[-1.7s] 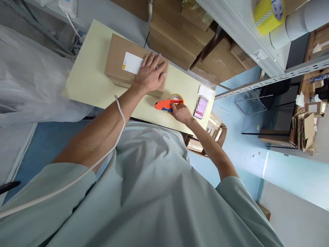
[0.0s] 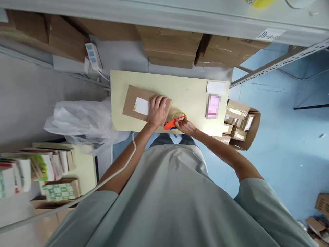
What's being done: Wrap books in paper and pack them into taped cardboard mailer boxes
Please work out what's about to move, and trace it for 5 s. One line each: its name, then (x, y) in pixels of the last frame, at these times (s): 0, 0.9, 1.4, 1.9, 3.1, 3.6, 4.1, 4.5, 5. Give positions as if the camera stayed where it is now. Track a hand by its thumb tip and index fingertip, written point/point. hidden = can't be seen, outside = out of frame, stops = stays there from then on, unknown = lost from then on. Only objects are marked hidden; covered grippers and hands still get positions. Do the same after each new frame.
brown cardboard mailer box: (145, 107) (148, 108) (139, 104) (142, 102) (140, 103) (151, 98) stops
orange and blue tape dispenser: (176, 122) (182, 94) (172, 112) (162, 118) (176, 92) (170, 120) (191, 106) (184, 98) (182, 96)
left hand: (165, 106)/(168, 98) (165, 107)/(167, 100) (151, 95)/(146, 85) (157, 105)/(158, 94) (155, 82)/(131, 75) (169, 115)/(174, 103) stops
right hand: (179, 124)/(175, 123) (187, 98)/(182, 92) (177, 115)/(172, 112) (164, 121)/(161, 120) (182, 96)/(177, 91) (172, 124)/(167, 123) (199, 109)/(193, 105) (190, 101)/(186, 97) (184, 101)/(183, 94)

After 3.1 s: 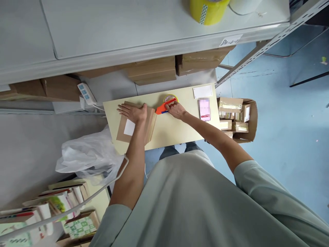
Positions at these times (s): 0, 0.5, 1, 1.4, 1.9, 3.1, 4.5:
brown cardboard mailer box: (136, 125) (143, 119) (144, 120) (143, 119) (143, 120) (141, 121) (149, 121)
orange and blue tape dispenser: (167, 105) (168, 132) (184, 114) (176, 108) (173, 107) hidden (121, 15)
left hand: (144, 102)/(122, 102) (165, 129)/(166, 117) (165, 129)/(165, 116) (166, 128)/(165, 116) (166, 129)/(166, 116) (160, 124)/(163, 114) (141, 97)/(141, 103)
right hand: (172, 108)/(167, 104) (170, 136)/(166, 136) (191, 115)/(186, 113) (182, 110)/(177, 107) (176, 111)/(174, 105) unknown

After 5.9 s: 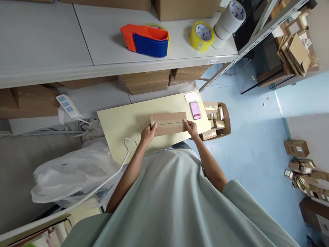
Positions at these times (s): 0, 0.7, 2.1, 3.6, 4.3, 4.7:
brown cardboard mailer box: (169, 123) (170, 117) stops
white adhesive label: (191, 97) (191, 97) (189, 97) (180, 97) (179, 97) (178, 93)
left hand: (155, 124)/(156, 129) (152, 132)/(155, 128) (184, 105)/(179, 97) (174, 93)/(173, 97) (174, 94)/(173, 97) (173, 92)/(173, 96)
right hand: (183, 119)/(187, 127) (187, 125)/(185, 122) (195, 97)/(193, 98) (182, 93)/(185, 98) stops

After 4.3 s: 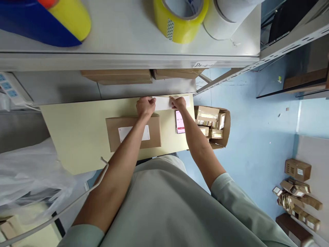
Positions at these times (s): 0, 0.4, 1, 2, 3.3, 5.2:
white adhesive label: (162, 103) (152, 104) (162, 149) (144, 185) (116, 203) outside
left hand: (154, 99)/(154, 102) (145, 100)/(147, 105) (145, 147)/(151, 148) (124, 188)/(130, 182) (126, 187)/(130, 187) outside
right hand: (170, 96)/(171, 104) (170, 97)/(172, 104) (166, 131)/(169, 134) (162, 158)/(171, 149) (126, 185)/(135, 179) (33, 198)/(69, 187)

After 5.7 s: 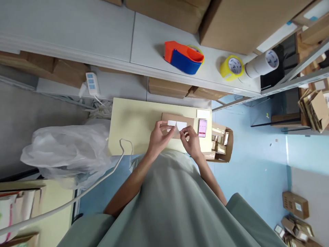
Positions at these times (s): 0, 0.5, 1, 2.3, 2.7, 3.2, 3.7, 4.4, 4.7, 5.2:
white adhesive label: (177, 126) (190, 129) (186, 128) (176, 127) stops
left hand: (175, 128)/(167, 123) (189, 130)/(181, 130) (183, 128)/(177, 129) (168, 124)/(167, 126) (167, 123)/(167, 125) stops
right hand: (181, 132)/(181, 134) (188, 135)/(188, 137) (184, 138)/(186, 136) (187, 127)/(186, 131) (186, 126)/(185, 129) (187, 126)/(185, 128) (185, 124)/(185, 126) (176, 123)/(176, 124) (172, 125)/(173, 126) (169, 125)/(170, 124)

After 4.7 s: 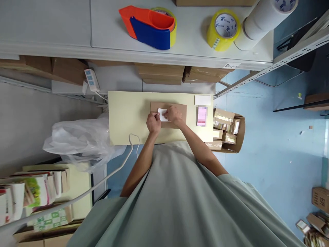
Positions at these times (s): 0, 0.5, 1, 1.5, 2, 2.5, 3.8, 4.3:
brown cardboard mailer box: (168, 115) (168, 115) (168, 115) (168, 115) (168, 114) (174, 133) (252, 155) (258, 146)
white adhesive label: (167, 115) (168, 115) (167, 115) (166, 115) (166, 113) (174, 131) (255, 148) (258, 145)
left hand: (158, 113)/(159, 115) (157, 114)/(158, 115) (158, 120)/(151, 115) (158, 120)/(150, 117) (160, 119)/(148, 117) (169, 141)/(163, 140) (246, 156)/(242, 150) (236, 154)/(233, 148)
right hand: (164, 115)/(165, 116) (161, 115)/(163, 114) (157, 109)/(162, 113) (165, 117)/(167, 120) (179, 110)/(183, 110) (187, 139)/(190, 136) (272, 164)/(258, 159) (239, 163)/(234, 166)

